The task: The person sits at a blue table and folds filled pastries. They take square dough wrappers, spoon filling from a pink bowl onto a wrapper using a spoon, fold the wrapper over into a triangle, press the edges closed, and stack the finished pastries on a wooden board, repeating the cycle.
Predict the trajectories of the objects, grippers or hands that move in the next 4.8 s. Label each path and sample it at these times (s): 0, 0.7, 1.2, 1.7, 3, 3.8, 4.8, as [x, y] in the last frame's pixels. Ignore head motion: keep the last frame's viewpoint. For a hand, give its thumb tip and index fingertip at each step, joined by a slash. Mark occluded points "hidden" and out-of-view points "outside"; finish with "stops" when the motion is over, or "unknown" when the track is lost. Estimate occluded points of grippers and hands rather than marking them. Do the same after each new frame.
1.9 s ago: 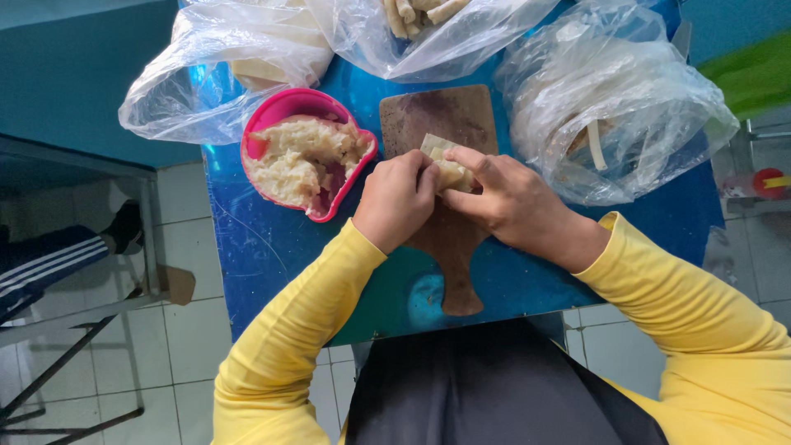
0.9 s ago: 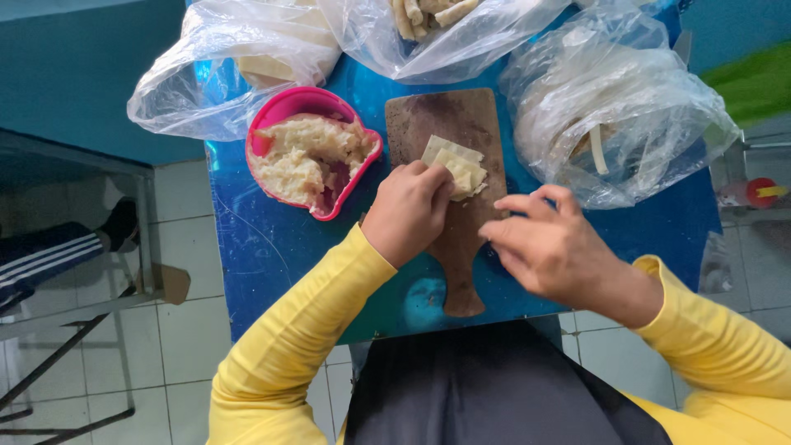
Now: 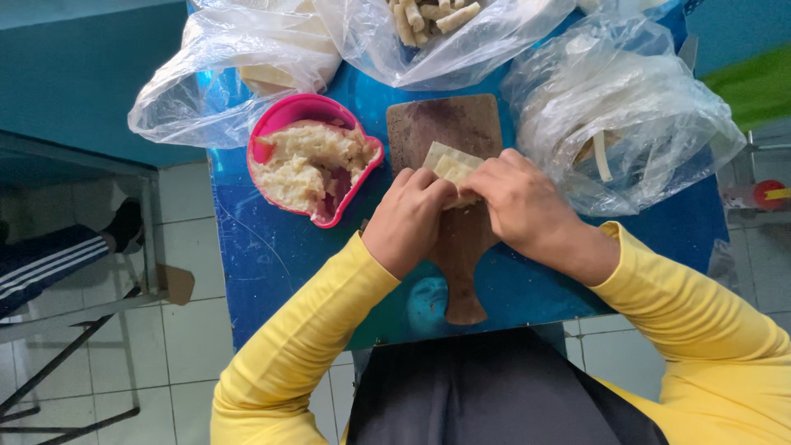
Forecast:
white plastic spoon: [599, 150] [599, 150] [599, 150] [599, 150] [599, 150] [599, 150] [611, 177]
filled dough wrapper: [455, 177] [469, 234] [473, 223] [490, 215] [502, 212] [483, 254] hidden
square dough wrapper: hidden hidden hidden hidden hidden [434, 286] [526, 334]
left hand: [443, 205]/[454, 196] [466, 255]/[462, 251] [457, 240]/[466, 238] [472, 238]/[481, 228] [487, 237]/[496, 227] [415, 292]/[395, 290] [520, 376]/[515, 346]
right hand: [478, 195]/[466, 190] [478, 265]/[485, 251] [485, 232]/[491, 224] [510, 226]/[504, 222] [524, 228]/[512, 219] [478, 264]/[512, 235] [672, 323]/[694, 308]

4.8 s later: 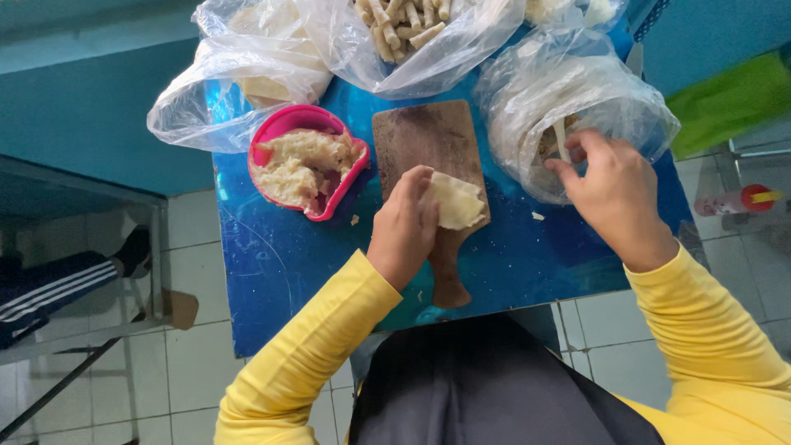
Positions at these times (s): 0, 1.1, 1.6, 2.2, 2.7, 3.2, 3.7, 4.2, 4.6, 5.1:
white plastic spoon: [560, 136] [590, 126] [589, 165] [476, 210] [473, 217] [474, 216] [590, 138] [562, 148] stops
square dough wrapper: [454, 200] [447, 207] [447, 207] [447, 207] [445, 210] [449, 204] [434, 189] [426, 184] stops
left hand: [435, 202]/[427, 169] [440, 221]/[429, 219] [430, 227]/[422, 228] [422, 232]/[414, 232] [427, 233]/[421, 214] [430, 219]/[427, 197] [411, 189]/[412, 167] [396, 183]/[395, 160] [393, 187]/[396, 166] [402, 195]/[401, 185]
right hand: [554, 163]/[568, 149] [612, 114]/[605, 118] [628, 163]/[619, 165] [482, 227]/[479, 221] [479, 239]/[474, 232] [478, 231]/[473, 224] [557, 143]/[556, 132] [425, 176]/[431, 169] [413, 175]/[418, 167] [423, 190]/[414, 181]

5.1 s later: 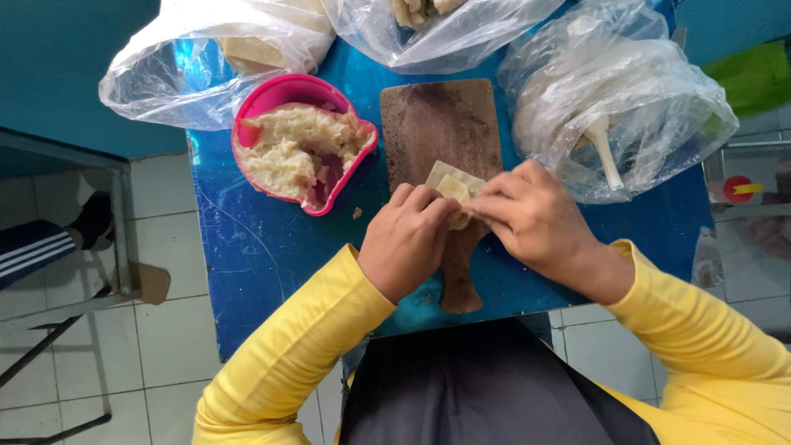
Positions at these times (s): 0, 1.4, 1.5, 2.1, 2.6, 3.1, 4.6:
square dough wrapper: [455, 194] [475, 176] [479, 177] [468, 169] [468, 167] [464, 164] hidden
left hand: [454, 222]/[456, 211] [478, 188]/[473, 174] [474, 188]/[477, 179] [467, 180]/[469, 174] [460, 190]/[470, 179] [456, 188]/[463, 178] [486, 256]/[507, 210]
right hand: [481, 216]/[471, 205] [499, 185]/[509, 175] [501, 183]/[504, 171] [494, 177]/[489, 171] [498, 180]/[487, 174] [490, 171]/[486, 163] [502, 220]/[488, 210]

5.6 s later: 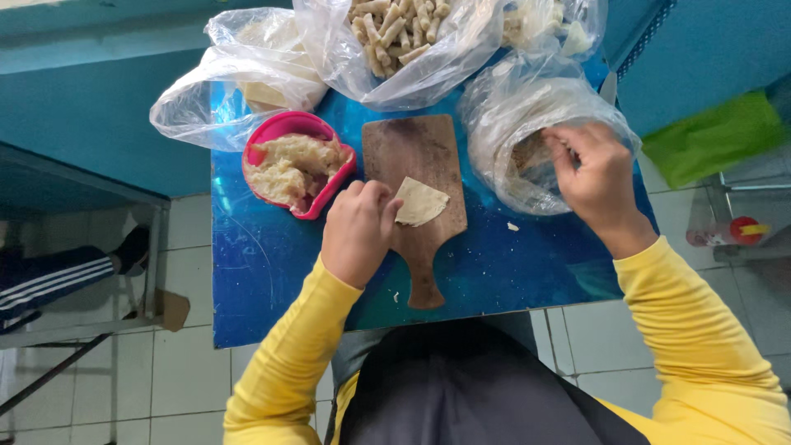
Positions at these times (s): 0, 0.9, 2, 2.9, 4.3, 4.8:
white plastic spoon: [566, 148] [567, 162] [545, 157] [507, 159] stops
thin ragged dough wrapper: [419, 201] [394, 209] [376, 204] [384, 193] [387, 181] [374, 166]
left hand: [398, 201]/[388, 197] [378, 216]/[366, 199] [366, 207]/[352, 190] [376, 200]/[368, 184] [387, 191]/[381, 191] [365, 175]/[368, 171]
right hand: [548, 141]/[549, 133] [584, 161]/[573, 163] [487, 175]/[481, 174] [401, 192]/[406, 178] [394, 187]/[399, 184] [387, 166]/[376, 159]

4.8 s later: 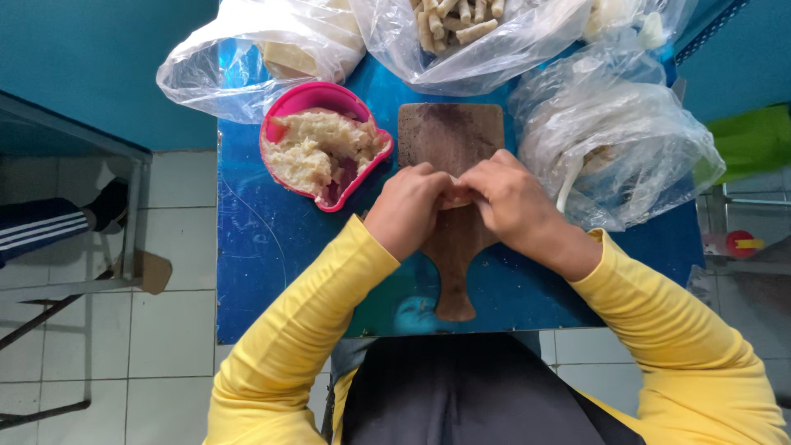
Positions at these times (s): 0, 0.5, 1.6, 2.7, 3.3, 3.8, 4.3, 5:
thin ragged dough wrapper: [454, 193] [438, 184] [437, 158] hidden hidden hidden hidden hidden
small stack of dough wrappers: hidden hidden hidden [259, 42] [381, 193] [413, 172] [408, 151] [441, 209]
left hand: [440, 202]/[446, 198] [433, 186]/[426, 181] [413, 168]/[418, 165] [252, 9]/[246, 28] [369, 181]/[382, 154] [380, 142]/[418, 131] [399, 139]/[428, 123] [425, 236]/[450, 194]
right hand: [472, 196]/[461, 186] [453, 189]/[454, 183] [449, 158]/[443, 153] [458, 17]/outside [508, 203]/[515, 190] [425, 204]/[422, 178] [433, 175]/[425, 166] [510, 46]/[513, 43]

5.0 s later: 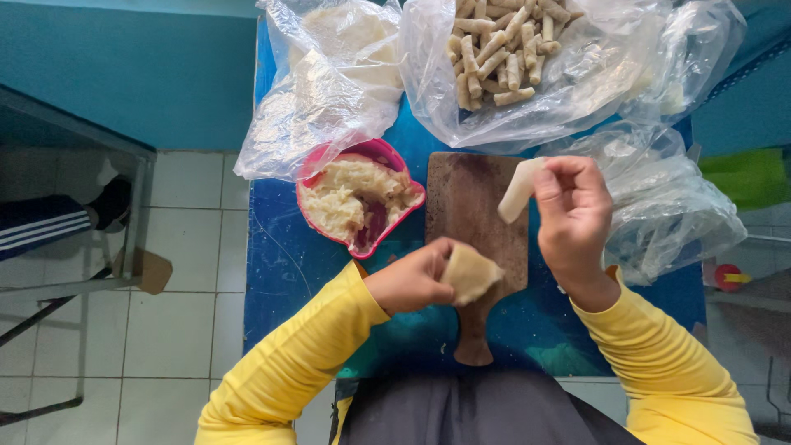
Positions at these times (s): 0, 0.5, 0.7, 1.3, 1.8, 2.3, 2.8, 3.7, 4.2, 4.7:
small stack of dough wrappers: [471, 273] [485, 301] [486, 301] [472, 253] [454, 223] [481, 317] [481, 329] [463, 226] [460, 226] [435, 210]
translucent square dough wrapper: [520, 189] [468, 190] [467, 193] stops
pale square dough wrapper: hidden hidden hidden hidden [467, 225] [480, 191] [471, 199] stops
pale thin dough wrapper: hidden hidden hidden hidden hidden hidden hidden hidden [466, 226] [551, 189]
left hand: [458, 296]/[478, 260] [468, 312]/[498, 297] [468, 307]/[497, 288] [454, 246]/[480, 236] [456, 246]/[468, 207] [460, 330]/[497, 305] [462, 335]/[495, 316] [452, 253]/[460, 206] [451, 248]/[460, 205] [410, 233]/[422, 192]
right hand: [542, 172]/[544, 167] [460, 219]/[457, 208] [462, 218]/[461, 194] [495, 204]/[499, 197] [474, 231]/[475, 224] [469, 216]/[477, 214] [455, 228]/[463, 221] [464, 257]/[468, 244] [473, 245]/[471, 238] [593, 187]/[592, 180]

